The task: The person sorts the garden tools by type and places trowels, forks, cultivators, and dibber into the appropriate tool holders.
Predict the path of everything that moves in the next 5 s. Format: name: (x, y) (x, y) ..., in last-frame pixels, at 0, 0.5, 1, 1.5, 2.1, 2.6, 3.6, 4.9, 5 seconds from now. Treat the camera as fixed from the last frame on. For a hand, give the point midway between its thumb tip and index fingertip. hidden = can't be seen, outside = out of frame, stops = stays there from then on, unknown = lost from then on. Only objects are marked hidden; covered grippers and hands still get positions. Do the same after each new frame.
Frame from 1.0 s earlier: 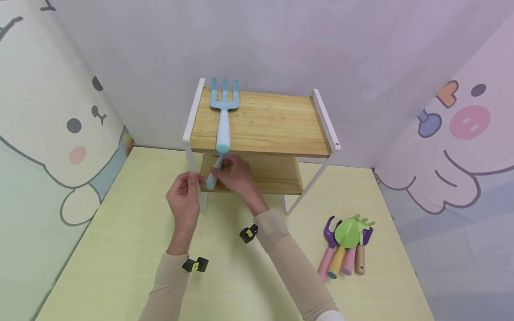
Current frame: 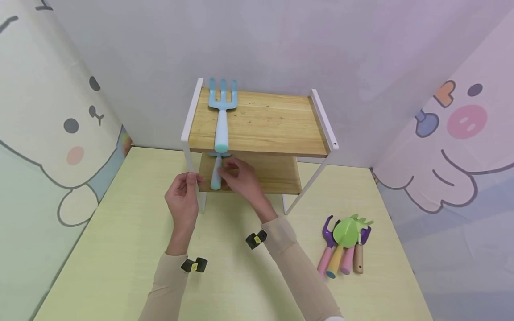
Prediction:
purple cultivator with pink handle: (330, 246) (330, 246) (330, 246) (330, 246) (330, 246) (330, 246) (330, 246) (321, 239) (321, 239)
right hand: (219, 167) (228, 172) (238, 180) (255, 190) (275, 204) (293, 216) (320, 239) (327, 258) (328, 256)

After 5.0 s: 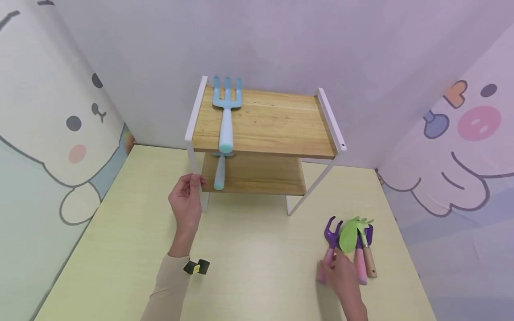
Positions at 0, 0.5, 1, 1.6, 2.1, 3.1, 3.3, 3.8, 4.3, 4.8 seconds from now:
purple cultivator with pink handle: (332, 247) (329, 247) (328, 245) (331, 241) (336, 240) (338, 238) (337, 239) hidden hidden (302, 192)
right hand: (332, 259) (329, 260) (326, 258) (327, 254) (329, 251) (330, 246) (328, 244) (319, 239) (314, 226) (307, 209)

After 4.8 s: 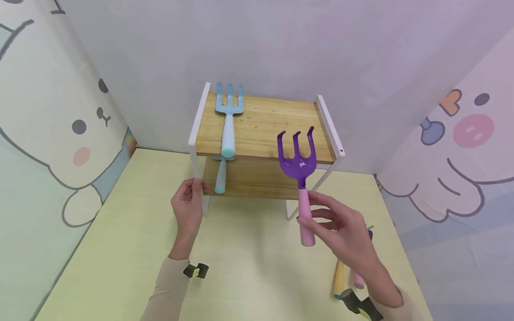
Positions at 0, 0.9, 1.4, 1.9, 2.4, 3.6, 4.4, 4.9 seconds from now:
purple cultivator with pink handle: (302, 186) (288, 157) (282, 143) (280, 134) (274, 129) (269, 121) stops
right hand: (306, 212) (292, 179) (285, 159) (281, 145) (274, 137) (269, 124) (279, 132) (290, 144)

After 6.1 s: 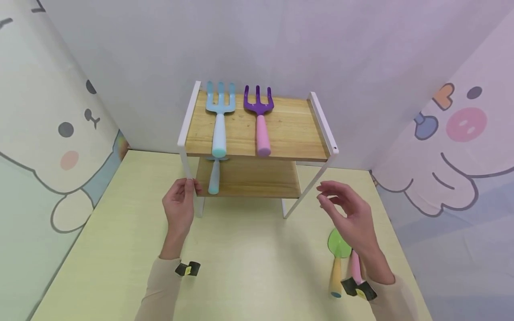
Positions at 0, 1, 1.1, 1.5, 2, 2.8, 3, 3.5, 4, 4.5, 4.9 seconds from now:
green trowel with yellow handle: (338, 258) (338, 258) (338, 258) (338, 258) (338, 258) (338, 258) (336, 257) (335, 257) (333, 257) (333, 252) (332, 246)
right hand: (324, 196) (333, 221) (333, 223) (334, 231) (337, 243) (342, 264) (339, 268) (336, 271) (335, 271) (337, 267) (335, 263)

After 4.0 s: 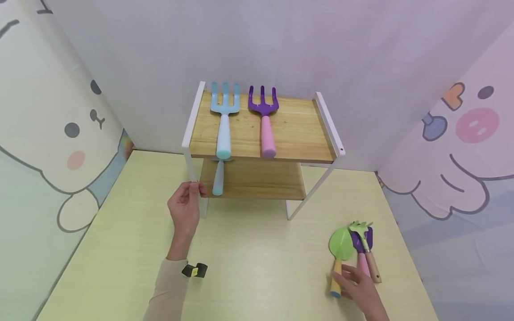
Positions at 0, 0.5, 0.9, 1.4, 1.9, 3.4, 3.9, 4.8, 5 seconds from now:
green trowel with yellow handle: (338, 260) (339, 255) (338, 249) (334, 245) (331, 243) (299, 226) (294, 216) (276, 195) (275, 189)
right hand: (340, 274) (342, 270) (340, 265) (337, 263) (334, 263) (303, 248) (296, 235) (277, 213) (274, 205)

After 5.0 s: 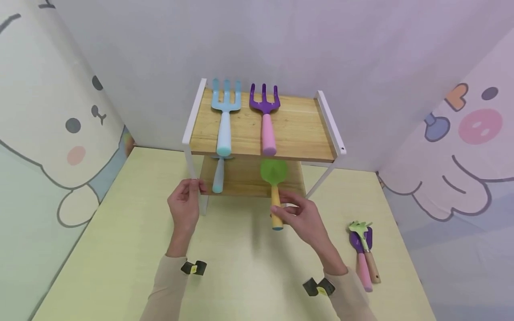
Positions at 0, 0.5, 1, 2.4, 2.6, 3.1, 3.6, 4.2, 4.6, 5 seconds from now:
green trowel with yellow handle: (275, 187) (268, 178) (263, 172) (253, 163) stops
right hand: (274, 203) (267, 190) (260, 181) (252, 169) (252, 168) (258, 171) (266, 180) (284, 197) (292, 204) (300, 211)

